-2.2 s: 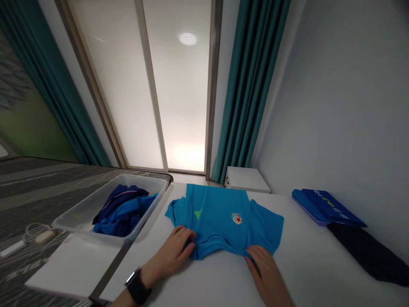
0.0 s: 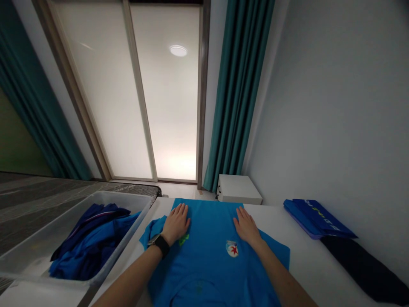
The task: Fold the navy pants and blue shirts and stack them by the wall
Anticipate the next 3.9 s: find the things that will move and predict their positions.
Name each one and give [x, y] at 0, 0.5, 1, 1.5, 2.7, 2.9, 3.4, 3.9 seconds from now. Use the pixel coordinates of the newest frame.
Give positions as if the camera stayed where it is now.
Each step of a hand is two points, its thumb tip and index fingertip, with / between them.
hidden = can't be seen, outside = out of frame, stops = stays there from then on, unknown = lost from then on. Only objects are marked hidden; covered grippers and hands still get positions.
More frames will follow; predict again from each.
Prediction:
bright blue T-shirt with green logo: [208, 243] [208, 243] [209, 238] [208, 238] [207, 239] [205, 238] stops
left hand: [189, 218]/[188, 206] [183, 211]/[179, 203] [178, 202]/[177, 203] [167, 206]/[165, 202] [171, 230]/[175, 219] [171, 230]/[176, 220] [171, 231]/[176, 222] [165, 226]/[167, 215]
right hand: [235, 218]/[238, 209] [241, 220]/[244, 212] [245, 222]/[244, 216] [244, 223]/[243, 217] [178, 205]/[173, 206] [175, 203]/[174, 203] [175, 206]/[178, 203] [179, 200]/[178, 200]

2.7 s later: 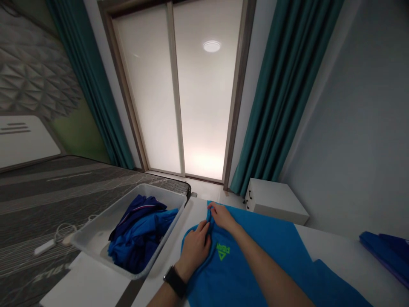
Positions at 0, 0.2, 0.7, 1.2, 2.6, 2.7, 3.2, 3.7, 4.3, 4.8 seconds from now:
left hand: [206, 236]/[210, 224] [207, 237]/[211, 227] [207, 238]/[211, 228] [201, 230]/[202, 218] [221, 220]/[221, 210] [217, 217]/[217, 207] [219, 217]/[218, 206] [218, 229]/[216, 215] [220, 233]/[219, 218] [241, 243]/[240, 225]
right hand: [213, 209]/[208, 210] [209, 206]/[208, 206] [208, 209]/[210, 206] [213, 204]/[211, 203] [226, 219]/[229, 208] [224, 219]/[226, 208] [230, 232]/[232, 218] [235, 237]/[239, 223] [286, 265]/[288, 247] [291, 276]/[292, 256]

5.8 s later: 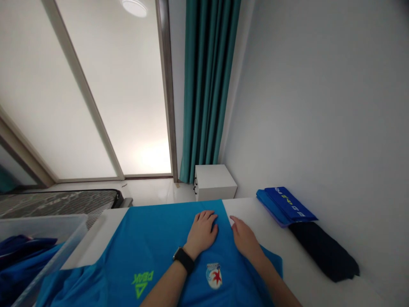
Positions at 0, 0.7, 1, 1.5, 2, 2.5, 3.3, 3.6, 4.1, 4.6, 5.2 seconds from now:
left hand: [216, 224]/[219, 217] [216, 224]/[219, 217] [217, 225]/[220, 218] [217, 225]/[219, 214] [217, 225]/[217, 213] [218, 225]/[217, 213] [220, 226]/[219, 214] [231, 243]/[230, 225] [192, 252]/[194, 230] [163, 301]/[173, 277] outside/[165, 289]
right hand: [234, 226]/[229, 219] [223, 208]/[221, 204] [226, 210]/[223, 204] [225, 206]/[219, 200] [223, 205]/[218, 200] [227, 211]/[225, 204] [241, 236]/[236, 223] [243, 236]/[238, 223] [243, 235]/[238, 224] [184, 281]/[182, 258] outside/[167, 271]

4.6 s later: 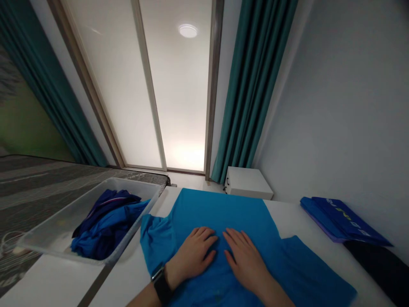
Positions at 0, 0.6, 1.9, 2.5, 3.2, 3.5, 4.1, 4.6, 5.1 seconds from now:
left hand: [213, 252]/[219, 240] [209, 267]/[215, 245] outside [203, 306]/[210, 272] [205, 302]/[213, 272] [243, 304]/[251, 277] [291, 283]/[283, 254] [295, 289]/[283, 254] [300, 295]/[290, 260]
right hand: [228, 247]/[224, 232] [211, 259]/[213, 236] outside/[236, 285] outside/[223, 278] outside/[240, 272] [278, 292]/[264, 264] [292, 285]/[289, 261] [284, 258]/[280, 239] [298, 265]/[291, 247]

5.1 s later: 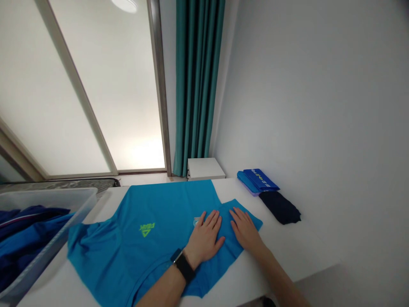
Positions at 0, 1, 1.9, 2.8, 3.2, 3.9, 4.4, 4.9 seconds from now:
left hand: [227, 239]/[224, 219] [227, 247]/[221, 221] [235, 263]/[233, 233] [245, 251]/[248, 235] [248, 222]/[251, 216] [250, 214]/[244, 218] [230, 202]/[225, 207] [218, 201]/[213, 205]
right hand: [231, 221]/[229, 211] [228, 216]/[228, 205] [233, 230]/[233, 215] [254, 233]/[255, 222] [258, 227]/[252, 216] [260, 226]/[259, 213] [234, 203]/[228, 196] [220, 197]/[218, 198]

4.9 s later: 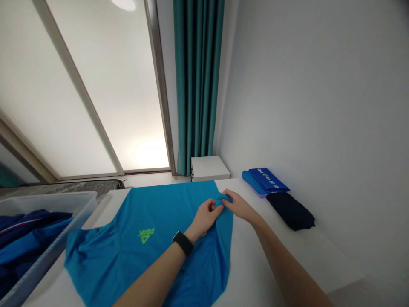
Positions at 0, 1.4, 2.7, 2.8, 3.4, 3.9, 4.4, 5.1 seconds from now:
left hand: [221, 205]/[216, 210] [194, 196]/[193, 202] [182, 197]/[179, 200] [180, 197]/[178, 200] [175, 201]/[173, 207] [169, 208]/[169, 208] stops
right hand: [223, 201]/[222, 201] [218, 190]/[213, 188] [223, 203]/[217, 203] [222, 205]/[216, 203] [222, 197]/[218, 191] [198, 221]/[200, 205] [205, 213]/[205, 201] [211, 208]/[207, 201]

